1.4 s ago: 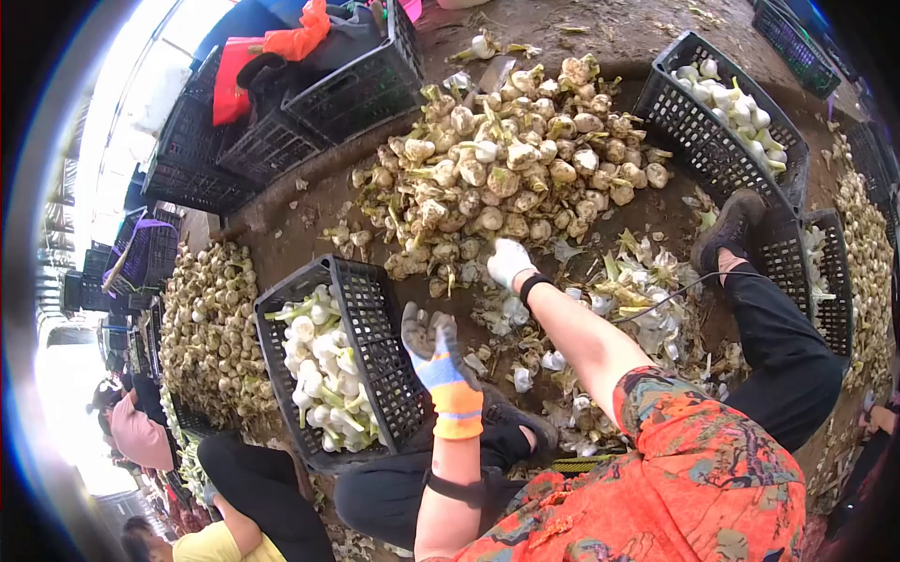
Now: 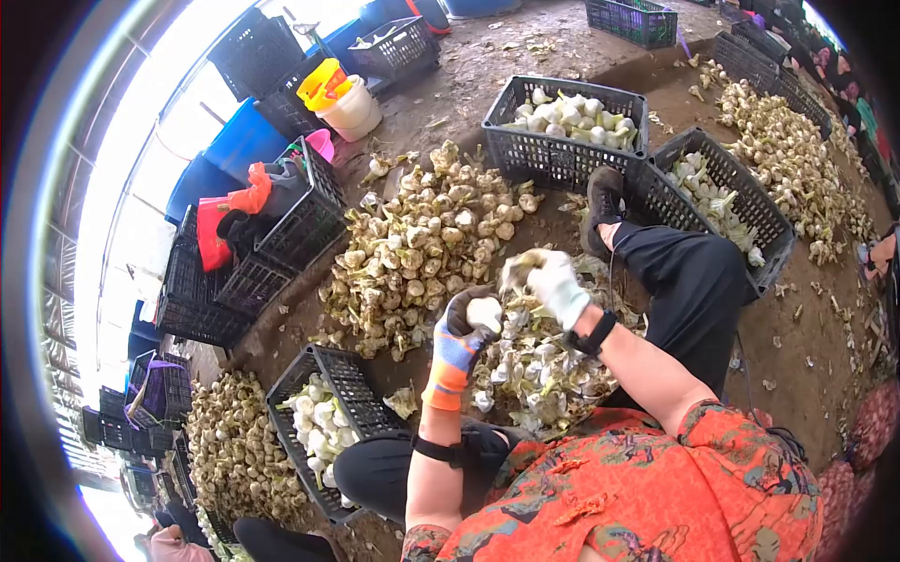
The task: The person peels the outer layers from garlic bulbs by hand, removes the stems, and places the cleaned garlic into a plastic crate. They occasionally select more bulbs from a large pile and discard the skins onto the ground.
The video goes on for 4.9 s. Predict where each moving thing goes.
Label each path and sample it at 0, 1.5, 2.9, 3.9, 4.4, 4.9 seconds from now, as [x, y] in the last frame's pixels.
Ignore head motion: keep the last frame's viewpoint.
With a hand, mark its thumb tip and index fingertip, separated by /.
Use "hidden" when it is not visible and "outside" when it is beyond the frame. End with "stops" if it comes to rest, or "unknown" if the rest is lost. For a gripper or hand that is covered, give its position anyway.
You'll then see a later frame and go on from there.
garlic bulb: [484, 313] [421, 332] hidden hidden hidden hidden
garlic bulb: hidden hidden [457, 297] [514, 297] [499, 324] [472, 313]
left hand: [492, 328]/[478, 289] [415, 339]/[416, 327] [473, 316]/[430, 288] [527, 313]/[506, 276] [526, 334]/[486, 282] [467, 319]/[458, 307]
right hand: [521, 273]/[511, 268] [436, 334]/[430, 322] [481, 298]/[473, 293] [559, 284]/[554, 283] [522, 319]/[515, 309] [501, 308]/[502, 296]

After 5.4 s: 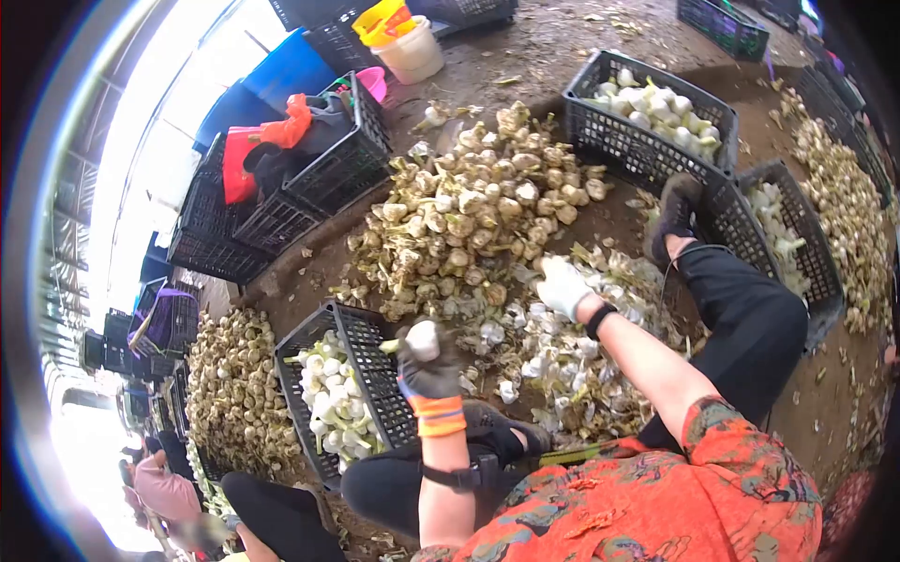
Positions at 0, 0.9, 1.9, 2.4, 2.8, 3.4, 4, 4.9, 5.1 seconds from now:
garlic bulb: hidden [485, 308] [489, 323] [499, 327] [499, 337] [523, 321] [500, 363] [495, 346] [449, 351]
left hand: [394, 345]/[406, 327] [512, 323]/[462, 293] [508, 338]/[468, 313] [493, 351]/[480, 303] [515, 356]/[487, 305] [560, 382]/[491, 299] [481, 379]/[496, 329] [467, 344]/[477, 317] [417, 356]/[430, 319]
right hand: [538, 282]/[542, 271] [486, 311]/[482, 296] [524, 333]/[504, 297] [547, 323]/[527, 302] [543, 339]/[529, 332] [553, 324]/[540, 307] [561, 336]/[545, 310] [529, 335]/[519, 327] [532, 309]/[524, 291]

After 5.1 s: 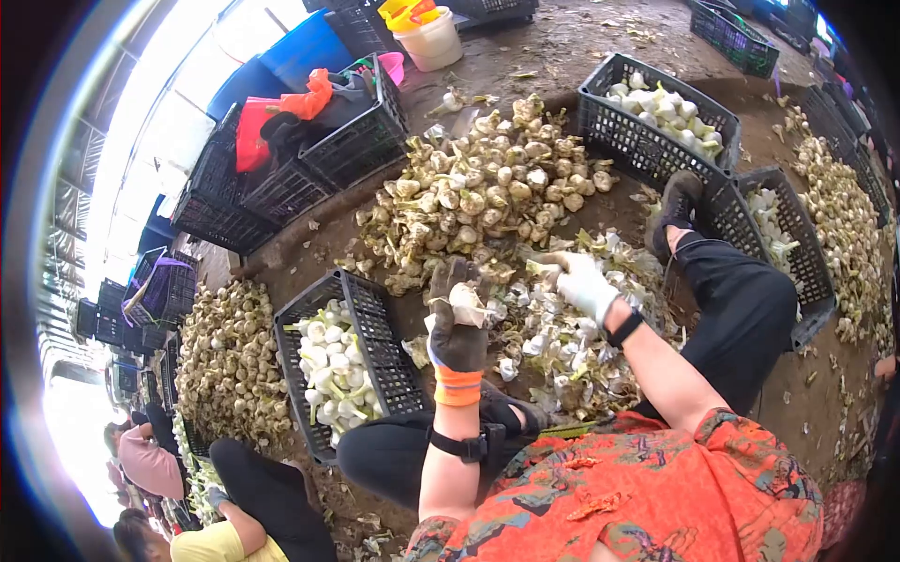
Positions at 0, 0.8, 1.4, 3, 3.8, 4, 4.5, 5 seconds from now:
garlic bulb: [465, 303] [403, 311] hidden hidden hidden hidden hidden hidden
garlic bulb: hidden hidden hidden [528, 292] [509, 284] [503, 288] hidden hidden
left hand: [436, 306]/[449, 273] [379, 320]/[380, 301] [458, 238]/[441, 223] [546, 311]/[521, 259] [518, 293]/[494, 262] [482, 286]/[485, 267] [326, 321]/[345, 290] [508, 258]/[479, 223]
right hand: [544, 275]/[536, 259] [538, 278]/[530, 275] [480, 215]/[479, 211] [608, 251]/[607, 244] [543, 292]/[542, 285] [559, 270]/[563, 263] [509, 216]/[508, 205] [518, 220]/[511, 213]

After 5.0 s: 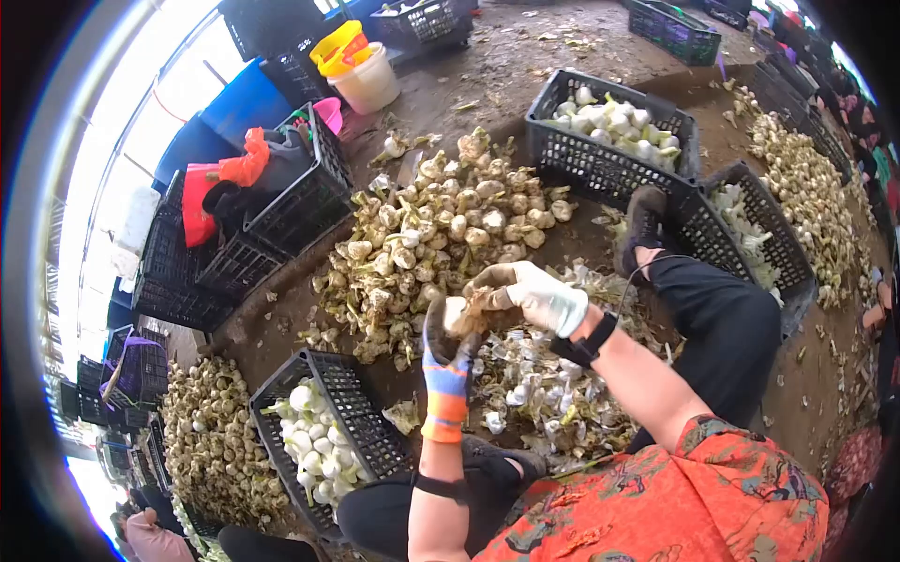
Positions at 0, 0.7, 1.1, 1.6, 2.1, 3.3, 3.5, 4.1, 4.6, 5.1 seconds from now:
garlic bulb: [464, 313] [569, 336] [543, 338] [528, 347] [538, 337] [554, 354] [529, 363] [524, 388] [501, 357] [498, 354]
left hand: [478, 337]/[440, 300] [587, 360]/[574, 325] [554, 354]/[531, 318] [560, 375]/[504, 323] [514, 342]/[528, 329] [557, 368]/[538, 328] [549, 385]/[516, 329] [549, 404]/[510, 330] [476, 361]/[478, 339] [469, 354]/[476, 320]
right hand: [483, 295]/[473, 286] [590, 328]/[578, 306] [584, 339]/[570, 325] [557, 351]/[541, 332] [585, 342]/[575, 323] [584, 323]/[587, 313] [584, 335]/[580, 310] [547, 370]/[541, 359] [550, 336]/[548, 324] [534, 338]/[522, 334]

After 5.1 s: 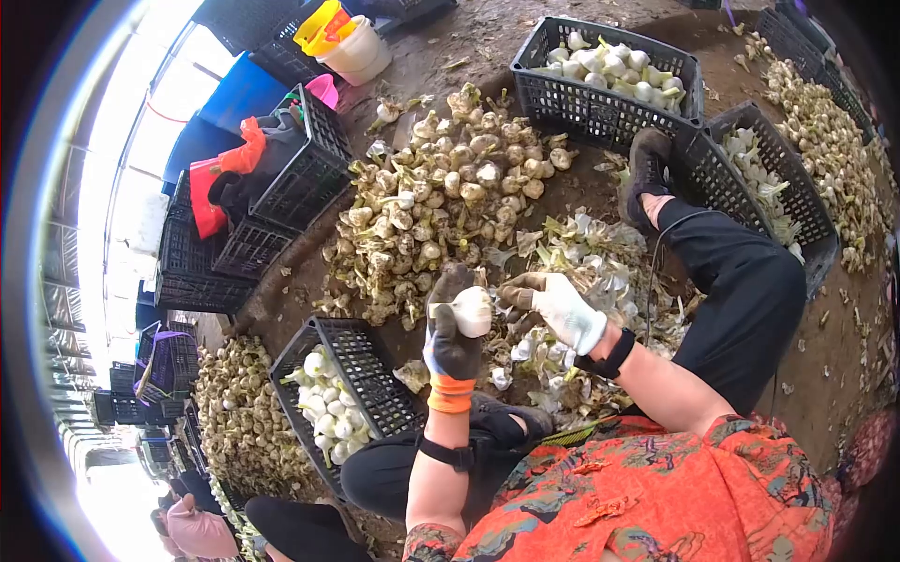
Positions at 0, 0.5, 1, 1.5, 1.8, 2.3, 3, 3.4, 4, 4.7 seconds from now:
garlic bulb: [471, 311] [488, 308] [476, 306] [477, 302] [485, 300] [484, 297] [531, 49] hidden hidden hidden
left hand: [439, 311]/[450, 277] [466, 301]/[471, 285] [438, 290]/[468, 280] [433, 286]/[465, 277] [441, 289]/[475, 279] [444, 282]/[476, 271] [500, 197]/[496, 165] [574, 330]/[570, 302] [489, 361]/[491, 345] [455, 320]/[418, 295]
right hand: [512, 293]/[503, 289] [517, 306]/[510, 307] [504, 311]/[498, 293] [522, 304]/[512, 237] [512, 297]/[495, 239] [523, 304]/[515, 254] [561, 260]/[553, 237] [584, 308]/[546, 321] [498, 343]/[460, 373] [444, 291]/[437, 295]

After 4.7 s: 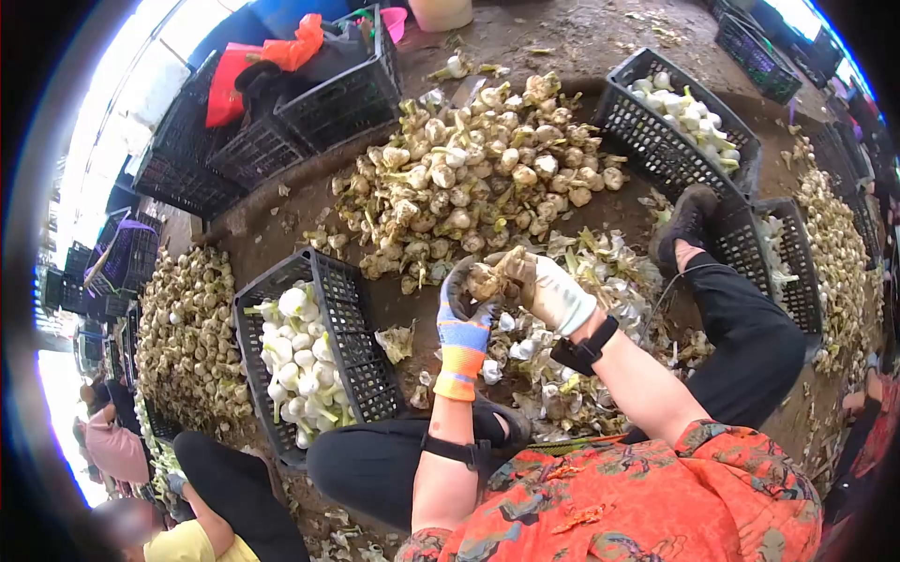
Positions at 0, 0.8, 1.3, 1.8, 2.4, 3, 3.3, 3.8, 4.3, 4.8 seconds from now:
garlic bulb: [485, 282] [572, 308] [575, 309] [575, 344] [573, 331] [540, 310] [373, 319] hidden hidden hidden
garlic bulb: hidden hidden hidden hidden hidden hidden hidden [481, 282] [529, 319] [537, 316]
left hand: [504, 301]/[467, 261] [586, 330]/[547, 282] [595, 328]/[570, 272] [597, 376]/[576, 289] [591, 355]/[557, 288] [507, 316]/[495, 278] [367, 330]/[362, 309] [473, 291]/[453, 261] [548, 341]/[503, 291] [552, 333]/[513, 290]
right hand: [510, 266]/[493, 268] [602, 320]/[589, 292] [619, 311]/[612, 295] [617, 319]/[614, 276] [603, 329]/[605, 312] [604, 289]/[602, 276] [548, 263]/[550, 253] [515, 248]/[501, 246] [553, 325]/[532, 299] [566, 325]/[543, 292]

